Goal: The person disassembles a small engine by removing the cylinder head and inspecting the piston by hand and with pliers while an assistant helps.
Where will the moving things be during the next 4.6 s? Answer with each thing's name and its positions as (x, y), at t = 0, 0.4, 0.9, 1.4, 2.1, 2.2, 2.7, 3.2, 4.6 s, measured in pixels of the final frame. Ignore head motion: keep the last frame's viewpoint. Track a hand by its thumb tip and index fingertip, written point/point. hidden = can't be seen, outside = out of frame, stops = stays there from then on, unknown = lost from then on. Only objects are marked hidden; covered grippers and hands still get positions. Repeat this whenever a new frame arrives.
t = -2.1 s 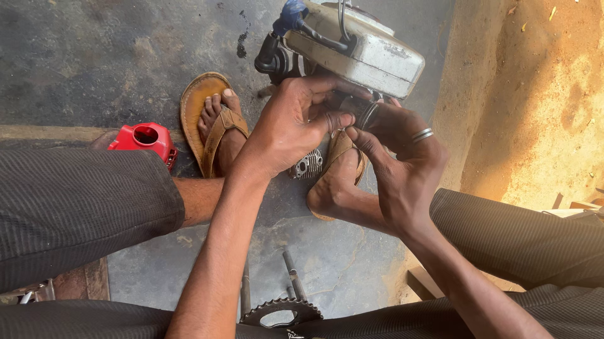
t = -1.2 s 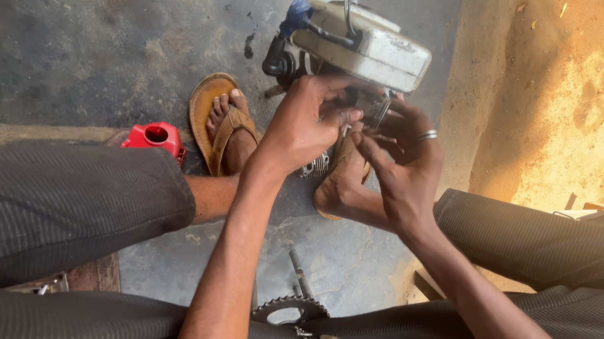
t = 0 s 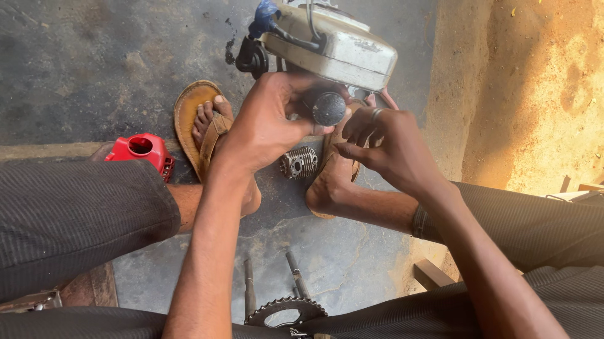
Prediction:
dark metal piston: (327, 107) (319, 104) (320, 104) (285, 94) (299, 89) (297, 87) (292, 81) stops
finned metal cylinder head: (299, 163) (287, 161) (291, 160) (289, 154) (306, 157) stops
pink-handled pliers: (379, 98) (379, 98) (379, 98) (379, 98) (379, 98) (379, 81) hidden hidden hidden
left hand: (329, 127)/(345, 97) (323, 126)/(339, 88) (332, 127)/(345, 86) (298, 120)/(298, 84) (290, 108)/(300, 64) (285, 106)/(296, 59) (278, 102)/(283, 53) (276, 96)/(267, 51) (286, 107)/(267, 60)
right hand: (340, 149)/(350, 145) (308, 190)/(286, 146) (297, 178)/(291, 144) (289, 175)/(281, 134) (359, 108)/(384, 79) (358, 112)/(383, 78) (346, 98)/(370, 80) (352, 91)/(369, 75) (346, 94)/(369, 79)

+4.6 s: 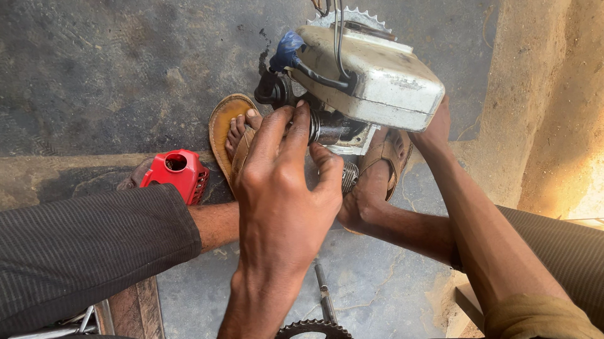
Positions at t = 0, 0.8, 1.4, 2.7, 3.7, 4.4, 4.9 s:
dark metal piston: (324, 128) (326, 128) (389, 141) (320, 130) (342, 130) (344, 129) (342, 124)
pink-handled pliers: hidden hidden (426, 144) (470, 208) (305, 337) (367, 315) (339, 289)
left hand: (321, 154)/(303, 107) (310, 142)/(300, 108) (395, 167)/(379, 134) (319, 149)/(308, 105) (325, 142)/(340, 99) (322, 142)/(339, 98) (328, 144)/(336, 96)
right hand: (393, 104)/(420, 87) (391, 110)/(421, 86) (411, 95)/(420, 99) (453, 188)/(446, 150) (318, 280)/(349, 224) (336, 268)/(375, 213) (317, 274)/(348, 210)

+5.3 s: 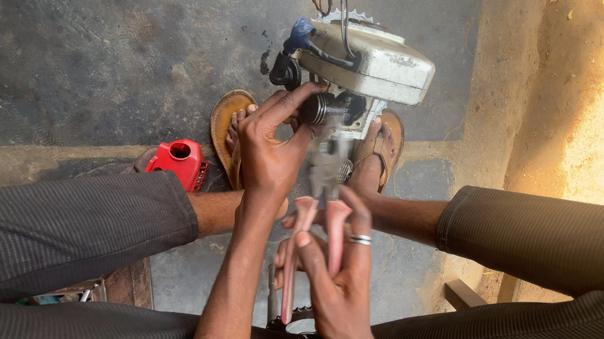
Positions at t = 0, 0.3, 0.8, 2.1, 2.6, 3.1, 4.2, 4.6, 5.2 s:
dark metal piston: (323, 109) (323, 108) (318, 109) (315, 107) (360, 115) (367, 120) stops
finned metal cylinder head: (343, 170) (343, 170) (343, 170) (343, 170) hidden hidden hidden (406, 187) (397, 172)
pink-handled pliers: (323, 200) (344, 189) (341, 186) (343, 185) (446, 167) hidden (379, 152) stops
left hand: (321, 121)/(319, 81) (313, 121)/(318, 79) (308, 122)/(313, 79) (314, 121)/(307, 83) (366, 139)/(362, 91) (364, 134)/(380, 96) (354, 132)/(380, 94) (352, 122)/(379, 96) (361, 116)/(376, 93)
right hand: (309, 235)/(347, 184) (320, 225)/(363, 178) (326, 223)/(355, 175) (328, 209)/(347, 176) (444, 201)/(464, 157) (400, 119)/(401, 99) (342, 220)/(345, 199) (388, 206)/(469, 150) (401, 184)/(450, 148)

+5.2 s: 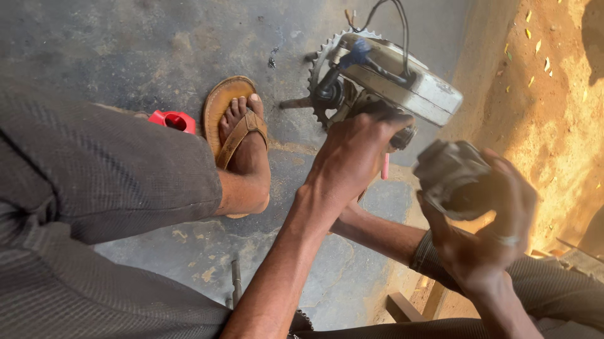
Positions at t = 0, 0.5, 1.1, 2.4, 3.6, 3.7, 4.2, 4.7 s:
dark metal piston: (400, 136) (403, 139) (404, 136) (393, 140) (396, 144) stops
finned metal cylinder head: (456, 179) (431, 168) (448, 166) (534, 152) (437, 162) (435, 161) stops
left hand: (392, 131)/(410, 115) (390, 132)/(409, 117) (385, 124)/(412, 119) (394, 155)/(405, 129) (389, 154)/(411, 133) (385, 152)/(413, 132) stops
right hand: (422, 193)/(495, 168) (414, 186)/(461, 152) (429, 183)/(480, 143) (554, 152)/(532, 131) (422, 189)/(452, 146) (421, 191)/(450, 147) (421, 193)/(453, 149) (416, 189)/(449, 146)

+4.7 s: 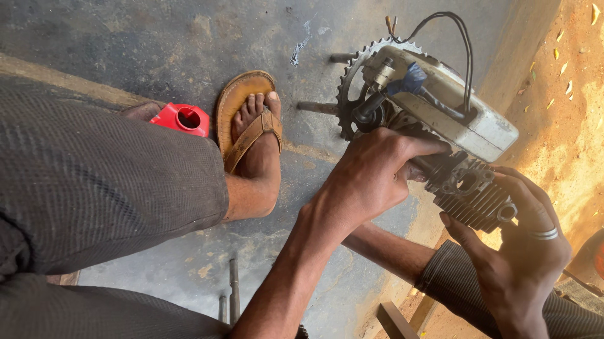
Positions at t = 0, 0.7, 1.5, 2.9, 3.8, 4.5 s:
finned metal cylinder head: (471, 193) (469, 188) (471, 184) (469, 187) (455, 181) (428, 159)
left hand: (409, 163)/(450, 152) (414, 164)/(452, 149) (414, 163)/(452, 143) (416, 163)/(449, 154) (449, 240)/(433, 158) (456, 205)/(431, 126)
right hand: (447, 216)/(493, 174) (447, 210)/(487, 173) (447, 209)/(490, 167) (447, 213)/(485, 167) (423, 213)/(529, 181) (465, 182)/(492, 150)

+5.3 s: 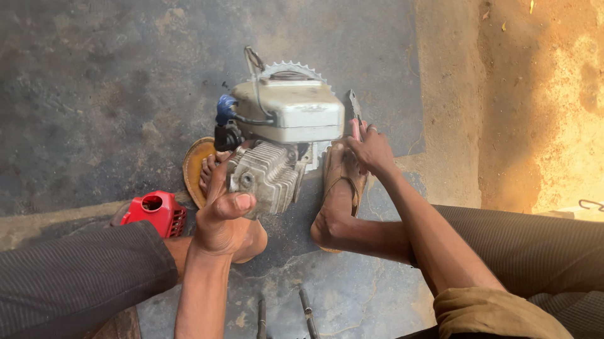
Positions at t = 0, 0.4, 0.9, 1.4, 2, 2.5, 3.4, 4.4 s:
finned metal cylinder head: (267, 176) (298, 174) (306, 177) (304, 172) (308, 172) (310, 176) (299, 171) (303, 173)
pink-handled pliers: (357, 123) (388, 89) (366, 228) (356, 217) (356, 212) (373, 224) (343, 211) (351, 215)
left hand: (246, 199)/(258, 142) (294, 202)/(304, 153) (302, 204)/(311, 157) (310, 188)/(310, 150) (316, 184)/(309, 146) (308, 186)/(304, 144) (293, 168)/(297, 144) (293, 169)/(299, 144)
right hand: (351, 141)/(371, 134) (365, 114)/(376, 108) (337, 275)/(400, 244) (333, 257)/(380, 221) (331, 250)/(384, 219) (337, 258)/(400, 236) (326, 252)/(375, 218) (328, 252)/(379, 224)

